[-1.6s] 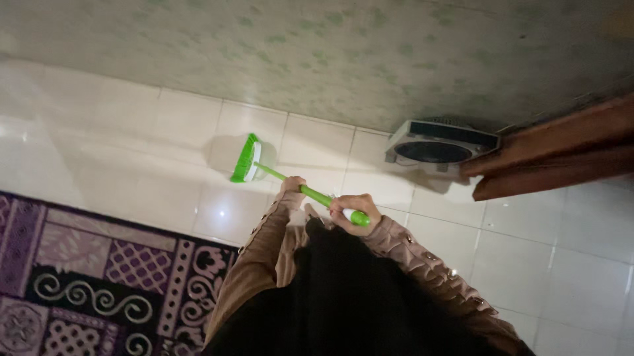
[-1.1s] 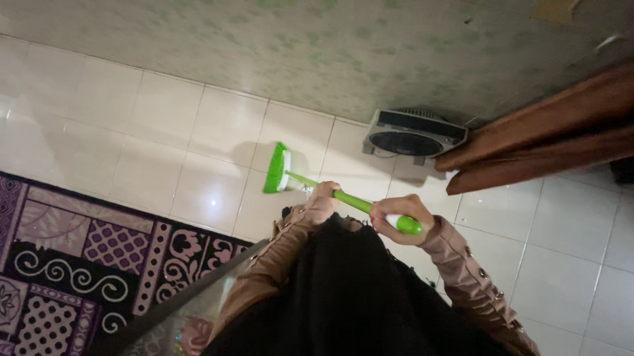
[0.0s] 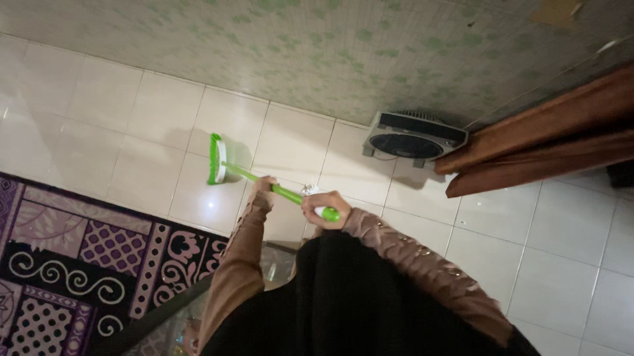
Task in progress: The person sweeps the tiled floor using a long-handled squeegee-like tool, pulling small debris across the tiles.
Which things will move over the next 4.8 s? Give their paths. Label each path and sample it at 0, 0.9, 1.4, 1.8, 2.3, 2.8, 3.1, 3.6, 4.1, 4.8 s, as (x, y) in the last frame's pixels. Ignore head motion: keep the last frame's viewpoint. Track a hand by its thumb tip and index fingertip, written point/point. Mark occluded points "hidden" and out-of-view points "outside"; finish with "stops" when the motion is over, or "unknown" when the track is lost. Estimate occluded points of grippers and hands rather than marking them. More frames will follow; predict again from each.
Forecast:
green and white long-handled broom: (278, 189) (357, 216) (409, 232) (453, 248) (387, 218) (356, 222) (409, 239) (451, 249) (342, 181) (411, 200)
left hand: (277, 182)/(277, 185) (334, 197)/(330, 203) (391, 214)/(386, 224) (431, 236)/(432, 231) (370, 208)/(369, 206) (348, 208)/(345, 212) (393, 231)/(396, 240) (414, 230)/(410, 235) (330, 167)/(330, 174) (397, 191)/(394, 190)
right hand: (306, 214)/(305, 213) (403, 237)/(401, 237) (473, 268)/(472, 259) (529, 291)/(531, 295) (454, 256)/(453, 256) (397, 250)/(394, 249) (464, 275)/(470, 283) (548, 305)/(548, 316) (375, 211)/(376, 209) (453, 241)/(454, 241)

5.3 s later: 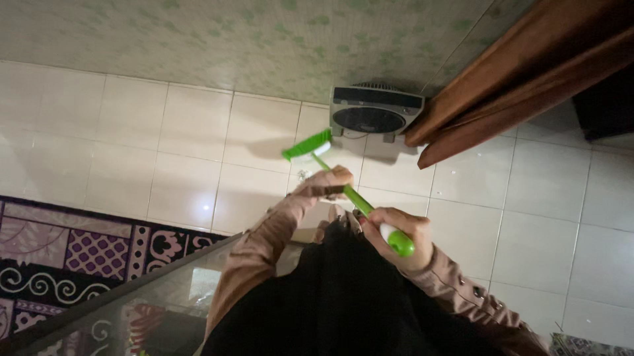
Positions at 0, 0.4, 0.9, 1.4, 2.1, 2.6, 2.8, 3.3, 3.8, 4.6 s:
green and white long-handled broom: (351, 194) (362, 213) (330, 175) (356, 211) (258, 187) (239, 192) (248, 191) (349, 194) (419, 207) (388, 185)
left hand: (349, 195)/(348, 191) (361, 213)/(359, 205) (331, 172)/(330, 175) (359, 205)/(356, 202) (262, 181)/(258, 181) (244, 178)/(242, 184) (250, 177)/(250, 182) (343, 193)/(340, 201) (407, 201)/(407, 204) (365, 183)/(372, 180)
right hand: (366, 222)/(371, 224) (393, 246)/(391, 243) (345, 215)/(348, 218) (378, 247)/(380, 252) (280, 205)/(279, 204) (255, 212)/(258, 209) (264, 207)/(265, 210) (387, 217)/(388, 219) (468, 238)/(472, 220) (455, 220)/(448, 210)

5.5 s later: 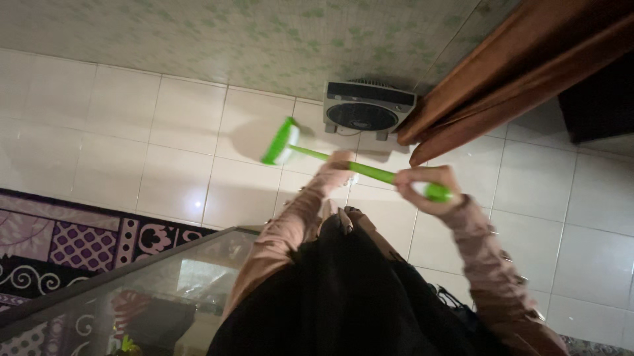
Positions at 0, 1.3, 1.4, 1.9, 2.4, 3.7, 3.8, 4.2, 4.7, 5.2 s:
green and white long-handled broom: (359, 168) (430, 202) (405, 192) (402, 195) (464, 207) (346, 203) (350, 203) (405, 210) (503, 228) (528, 242)
left hand: (355, 165)/(349, 172) (403, 199)/(398, 199) (385, 186)/(380, 188) (386, 184)/(381, 188) (440, 199)/(438, 205) (341, 187)/(338, 190) (343, 190)/(339, 192) (391, 201)/(388, 206) (477, 216)/(475, 220) (478, 227)/(472, 231)
right hand: (399, 186)/(396, 185) (520, 244)/(516, 241) (484, 224)/(478, 221) (467, 224)/(467, 224) (542, 236)/(537, 231) (389, 223)/(387, 222) (399, 225)/(396, 224) (468, 235)/(463, 234) (607, 271)/(592, 257) outside

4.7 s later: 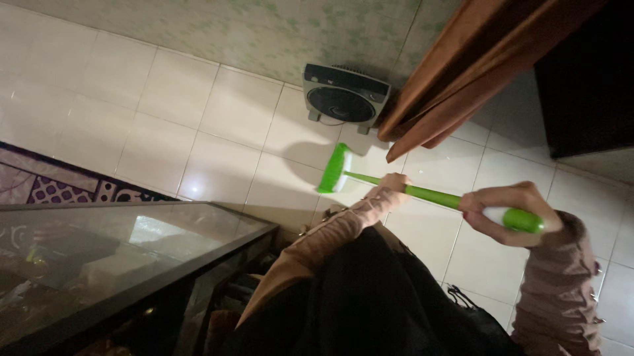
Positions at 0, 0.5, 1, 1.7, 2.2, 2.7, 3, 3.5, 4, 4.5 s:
green and white long-handled broom: (418, 192) (431, 202) (289, 160) (350, 175) (477, 211) (524, 228) (435, 196) (373, 183) (476, 207) (559, 231)
left hand: (409, 190)/(408, 194) (400, 193)/(396, 198) (290, 159)/(288, 161) (345, 171)/(342, 175) (452, 202)/(450, 208) (480, 211)/(470, 218) (403, 183)/(399, 189) (360, 176)/(357, 181) (449, 195)/(445, 202) (512, 214)/(499, 220)
right hand: (481, 222)/(468, 206) (507, 240)/(501, 234) (323, 177)/(321, 177) (396, 193)/(392, 192) (553, 240)/(562, 233) outside/(627, 273) (533, 238)/(525, 229) (424, 211)/(424, 212) (549, 237)/(553, 238) outside

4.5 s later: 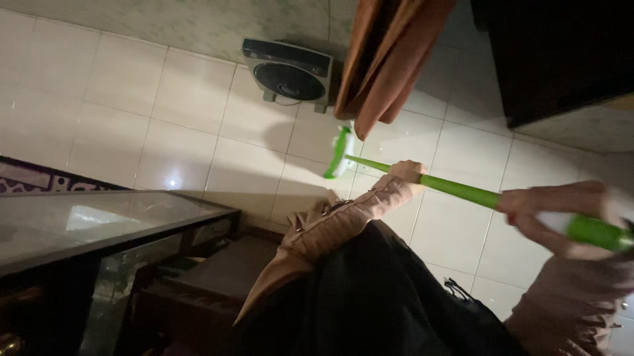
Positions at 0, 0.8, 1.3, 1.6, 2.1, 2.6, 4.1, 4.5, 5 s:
green and white long-handled broom: (451, 188) (265, 162) (302, 161) (379, 171) (411, 191) (293, 161) (491, 224) (382, 202) (340, 209)
left hand: (427, 177)/(416, 185) (263, 150)/(265, 155) (302, 156)/(302, 160) (371, 168)/(369, 178) (396, 181)/(391, 187) (286, 155)/(290, 159) (446, 207)/(442, 214) (357, 194)/(354, 196) (326, 195)/(327, 201)
right hand: (530, 236)/(515, 226) (297, 180)/(294, 180) (341, 178)/(336, 176) (420, 190)/(416, 179) (462, 231)/(461, 235) (334, 182)/(328, 175) (590, 265)/(590, 269) (458, 234)/(456, 234) (388, 239)/(384, 237)

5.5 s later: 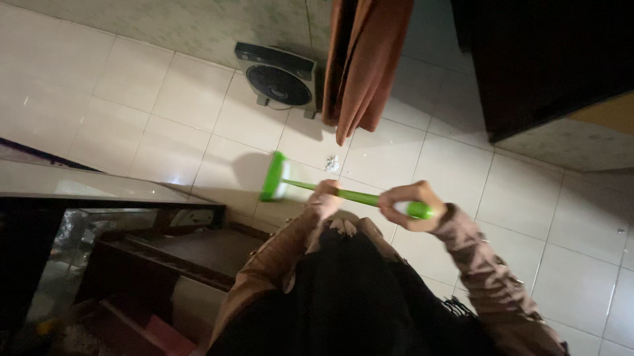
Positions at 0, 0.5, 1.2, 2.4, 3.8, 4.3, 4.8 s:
green and white long-handled broom: (347, 195) (412, 217) (285, 186) (386, 210) (349, 196) (385, 204) (285, 189)
left hand: (339, 196)/(335, 202) (391, 208)/(385, 215) (280, 181)/(279, 187) (366, 198)/(360, 207) (341, 191)/(337, 199) (369, 197)/(364, 205) (282, 182)/(280, 188)
right hand: (387, 210)/(380, 205) (470, 250)/(497, 221) (315, 212)/(313, 209) (432, 239)/(428, 229) (379, 214)/(383, 197) (423, 226)/(424, 218) (319, 213)/(314, 210)

